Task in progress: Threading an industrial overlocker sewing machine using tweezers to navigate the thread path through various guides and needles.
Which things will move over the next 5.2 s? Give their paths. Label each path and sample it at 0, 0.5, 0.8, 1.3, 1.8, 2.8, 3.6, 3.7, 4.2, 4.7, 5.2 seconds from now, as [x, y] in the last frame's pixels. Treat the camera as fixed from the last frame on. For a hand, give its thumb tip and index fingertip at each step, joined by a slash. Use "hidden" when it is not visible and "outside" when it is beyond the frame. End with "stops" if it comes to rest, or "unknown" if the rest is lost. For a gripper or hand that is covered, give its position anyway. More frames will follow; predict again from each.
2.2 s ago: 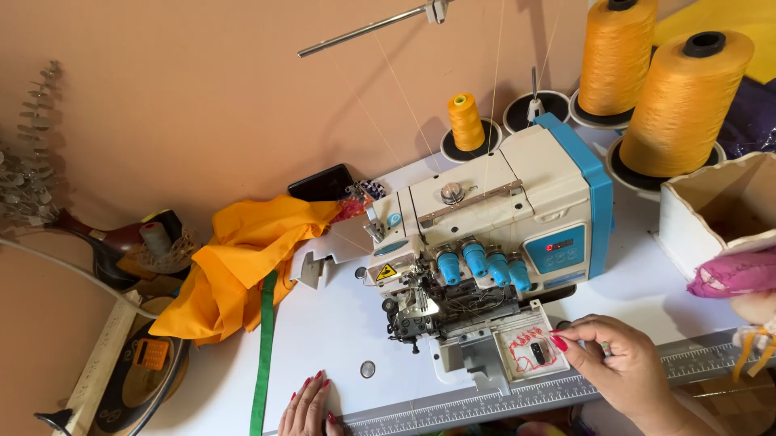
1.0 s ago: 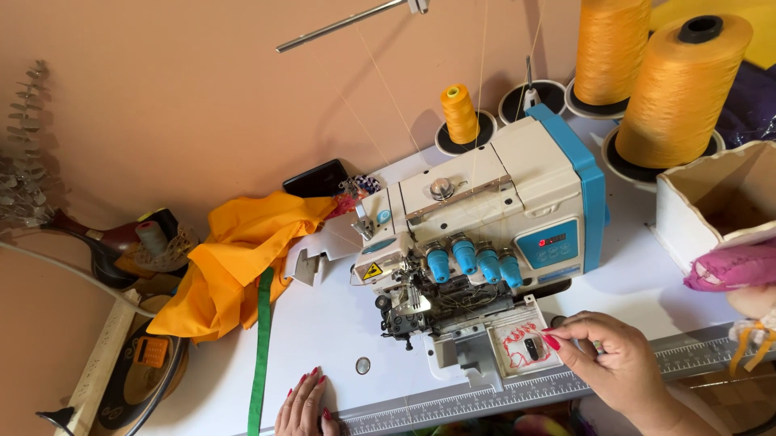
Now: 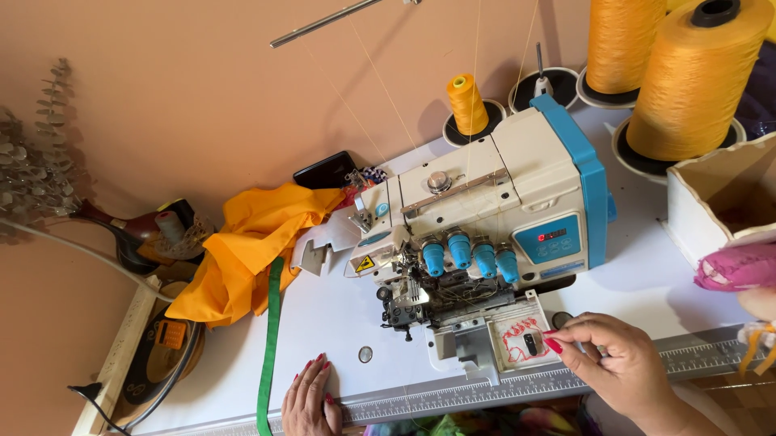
metal tweezers with green grip: [542, 333] [542, 334] [542, 333] hidden hidden hidden hidden hidden hidden hidden [629, 198]
left hand: [328, 399]/[328, 367] [327, 400]/[327, 367] [330, 397]/[328, 366] [511, 408]/[493, 379] [505, 388]/[496, 403] [392, 379]/[392, 381] [397, 380]/[397, 381] [397, 379]/[396, 382] [397, 379]/[396, 380] [398, 375]/[398, 376] [396, 373]/[396, 376]
right hand: [558, 348]/[553, 341] [558, 348]/[554, 341] [560, 347]/[555, 338] [507, 409]/[510, 402] [510, 411]/[512, 404] [624, 223]/[618, 191] [611, 175]/[590, 203] [607, 177]/[593, 192] [603, 195]/[590, 200] [606, 186]/[595, 172] [605, 183]/[595, 175]

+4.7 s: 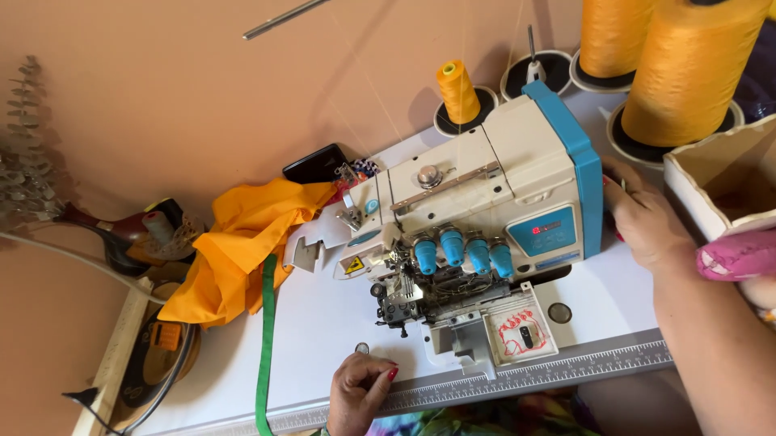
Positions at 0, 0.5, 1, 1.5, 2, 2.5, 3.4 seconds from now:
left hand: [394, 371]/[394, 372] [392, 369]/[392, 372] [394, 369]/[394, 373] [391, 371]/[392, 375] [390, 372]/[390, 376] [392, 372]/[393, 376] [383, 393]/[387, 396]

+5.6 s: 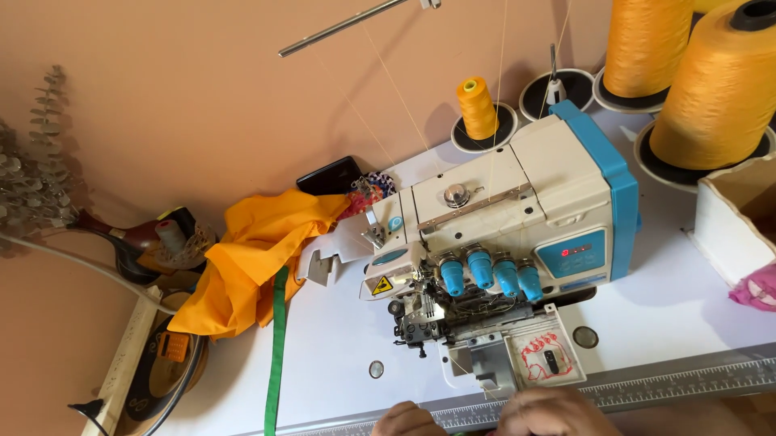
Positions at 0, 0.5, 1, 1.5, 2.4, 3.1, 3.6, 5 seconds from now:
metal tweezers with green grip: hidden [523, 392] [519, 375] [480, 333] hidden hidden [476, 316] hidden
thin yellow thread strand: hidden [473, 379] [488, 364] hidden hidden hidden [408, 307] hidden
left hand: [454, 433]/[454, 432] [459, 405]/[455, 354] [468, 396]/[473, 346] [428, 385]/[433, 377] [398, 313]/[415, 308] [408, 320]/[405, 303] [387, 303]/[392, 298] [401, 299]/[383, 302]
right hand: outside [501, 402]/[496, 397] [533, 384]/[528, 382] [490, 337]/[482, 329] [463, 312]/[466, 275] [464, 311]/[467, 307] [488, 329]/[484, 321] [537, 331]/[537, 329]

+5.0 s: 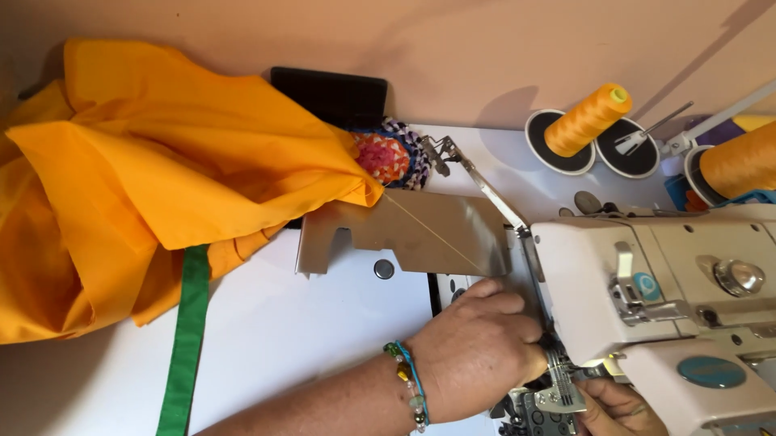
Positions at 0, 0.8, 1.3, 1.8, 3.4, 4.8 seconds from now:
metal tweezers with green grip: hidden hidden hidden hidden [580, 403] [610, 408]
left hand: [523, 365]/[508, 371] [502, 371]/[501, 375] [504, 361]/[519, 365] [490, 355]/[527, 353] [565, 387]/[567, 382] [560, 392]/[569, 357]
right hand: [570, 392]/[562, 386] [589, 389]/[576, 381] [592, 398]/[580, 400] unknown

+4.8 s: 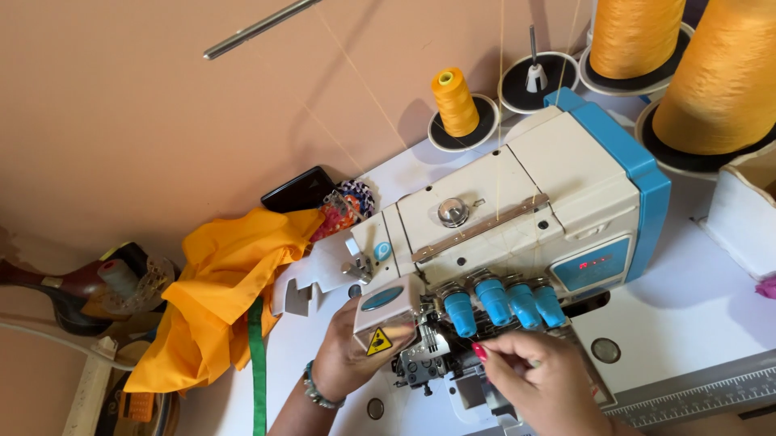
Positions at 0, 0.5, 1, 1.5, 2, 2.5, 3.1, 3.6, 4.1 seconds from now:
metal tweezers with green grip: [480, 344] [503, 406] outside outside outside outside outside outside [547, 421]
thin yellow thread strand: hidden [489, 420] outside outside outside outside outside outside outside
left hand: [413, 341]/[404, 313] outside/[482, 408] outside outside outside outside outside outside outside
right hand: [486, 359]/[480, 357] [520, 429]/[504, 420] outside outside outside outside outside outside outside/[563, 419]

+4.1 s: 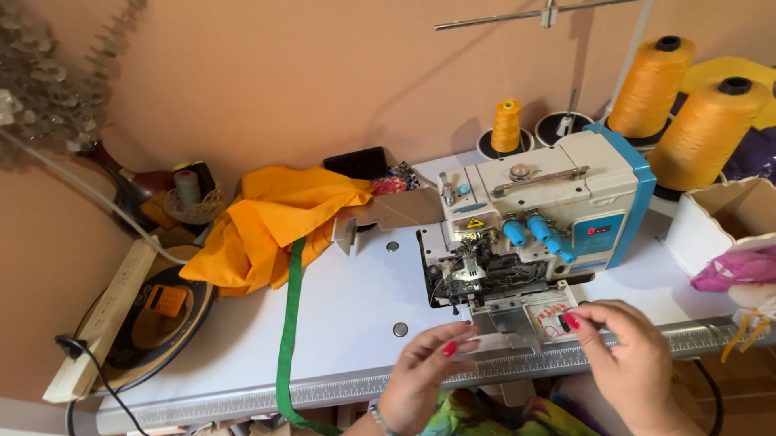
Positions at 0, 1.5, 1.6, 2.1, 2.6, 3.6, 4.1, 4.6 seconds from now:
metal tweezers with green grip: [565, 315] [507, 271] [505, 269] [499, 267] [494, 271] [507, 272] stops
thin yellow thread strand: [515, 326] [487, 256] [487, 254] hidden hidden hidden hidden hidden
left hand: [452, 348]/[465, 327] [399, 347]/[397, 340] [397, 349]/[395, 341] [394, 352]/[390, 341] [401, 348]/[394, 340] [442, 249]/[437, 250] [437, 241]/[431, 258] [437, 241]/[432, 256]
right hand: [577, 326]/[577, 313] [513, 275]/[518, 278] [513, 274]/[518, 279] [507, 272]/[514, 279] [498, 270]/[503, 278] [506, 275]/[508, 266] stops

